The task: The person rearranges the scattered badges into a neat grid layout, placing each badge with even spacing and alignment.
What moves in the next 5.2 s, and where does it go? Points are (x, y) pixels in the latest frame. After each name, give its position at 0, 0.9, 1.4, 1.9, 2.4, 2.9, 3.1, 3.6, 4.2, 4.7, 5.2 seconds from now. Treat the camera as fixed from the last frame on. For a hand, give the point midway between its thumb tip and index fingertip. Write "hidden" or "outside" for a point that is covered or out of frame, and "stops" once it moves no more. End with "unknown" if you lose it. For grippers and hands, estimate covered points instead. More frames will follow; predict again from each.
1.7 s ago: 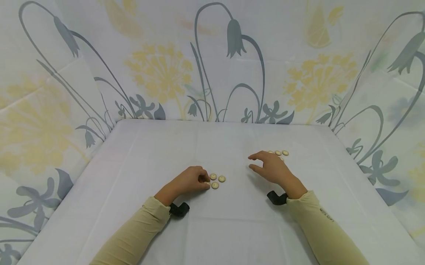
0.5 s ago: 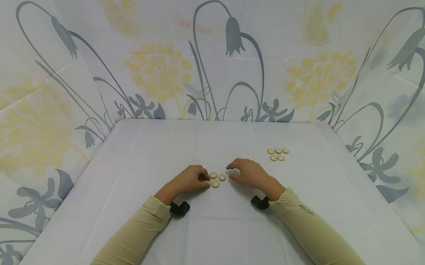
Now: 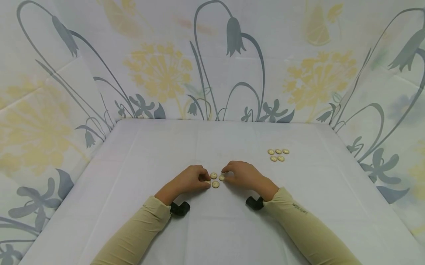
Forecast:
round gold badge: (222, 177) (222, 177) (223, 177) (230, 174) (237, 170) (238, 170) (241, 168) (249, 162) (257, 157) (265, 152) (272, 150)
right hand: (225, 176) (223, 178) (224, 177) (231, 173) (238, 170) (240, 169) (242, 168) (249, 163) (258, 156) (265, 152) (272, 149)

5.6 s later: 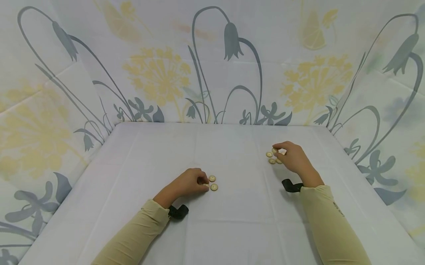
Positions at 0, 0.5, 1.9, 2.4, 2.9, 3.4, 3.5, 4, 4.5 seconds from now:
round gold badge: (275, 151) (282, 150) (285, 158) stops
right hand: (275, 150) (282, 149) (286, 157) (286, 158) (287, 159) (287, 159) (288, 159) (286, 157) (280, 155)

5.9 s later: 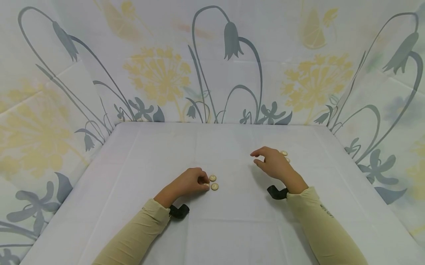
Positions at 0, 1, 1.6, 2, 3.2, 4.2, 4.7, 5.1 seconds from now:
round gold badge: (214, 187) (214, 187) (214, 187) (214, 187) (213, 186) (216, 186) (221, 183) (225, 181)
right hand: (254, 158) (242, 164) (234, 168) (226, 171) (213, 185) (217, 186) (222, 183) (226, 182)

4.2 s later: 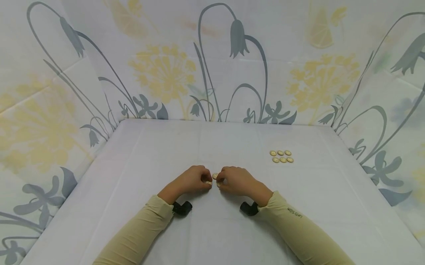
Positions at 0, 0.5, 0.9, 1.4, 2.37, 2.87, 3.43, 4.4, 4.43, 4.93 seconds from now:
round gold badge: (219, 184) (225, 182) (229, 180) (236, 176) (243, 171) (249, 168) (256, 164) (269, 158) (269, 158) (277, 155)
right hand: (220, 185) (226, 182) (230, 180) (236, 176) (243, 171) (249, 167) (255, 164) (269, 157) (269, 157) (276, 155)

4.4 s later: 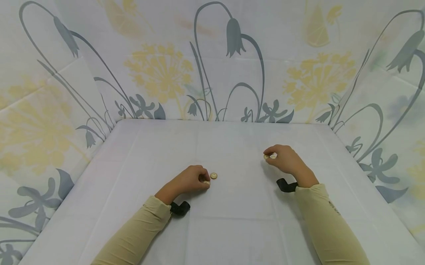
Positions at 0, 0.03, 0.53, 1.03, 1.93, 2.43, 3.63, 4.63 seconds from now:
round gold badge: (266, 157) (267, 157) (274, 153) (283, 151) (290, 156) (291, 160) (291, 164) hidden
right hand: (266, 156) (267, 156) (274, 153) (282, 151) (288, 156) (290, 160) (291, 164) (283, 160)

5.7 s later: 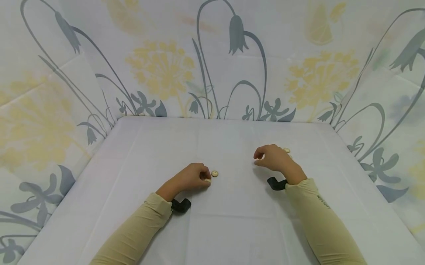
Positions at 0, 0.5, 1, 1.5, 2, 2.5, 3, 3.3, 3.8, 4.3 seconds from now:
round gold badge: (214, 174) (214, 174) (214, 174) (214, 174) (214, 174) (214, 174) (214, 174) (215, 175) (218, 174) (223, 171)
right hand: (257, 161) (245, 164) (239, 166) (230, 169) (225, 170) (220, 172) (216, 174) (218, 175) (220, 175) (223, 171)

